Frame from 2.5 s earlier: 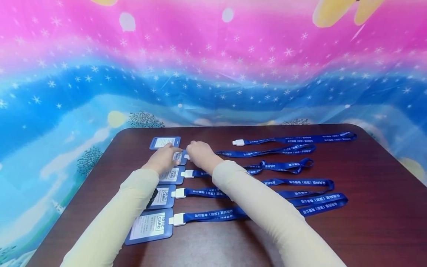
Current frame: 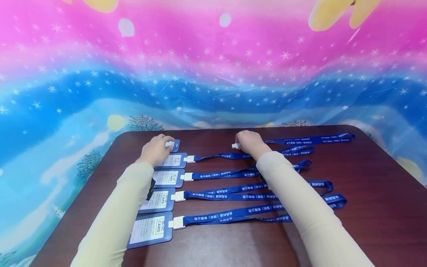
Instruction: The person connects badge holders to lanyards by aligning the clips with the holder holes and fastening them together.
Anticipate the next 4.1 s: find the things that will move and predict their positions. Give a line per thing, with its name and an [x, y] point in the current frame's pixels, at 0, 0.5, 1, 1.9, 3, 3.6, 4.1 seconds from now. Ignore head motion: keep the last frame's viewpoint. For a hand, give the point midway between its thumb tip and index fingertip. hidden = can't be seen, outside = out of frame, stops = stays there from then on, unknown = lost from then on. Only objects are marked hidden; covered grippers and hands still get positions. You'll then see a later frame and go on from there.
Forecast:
blue badge holder with white card: [166, 145] [167, 145] [175, 145] stops
blue lanyard with white clip: [294, 142] [293, 142] [293, 142] [293, 142] [255, 145] [250, 144] [249, 144]
left hand: [174, 144] [171, 141] [181, 143] stops
right hand: [240, 146] [241, 146] [240, 146] [240, 146] [200, 145] [196, 145] [194, 144]

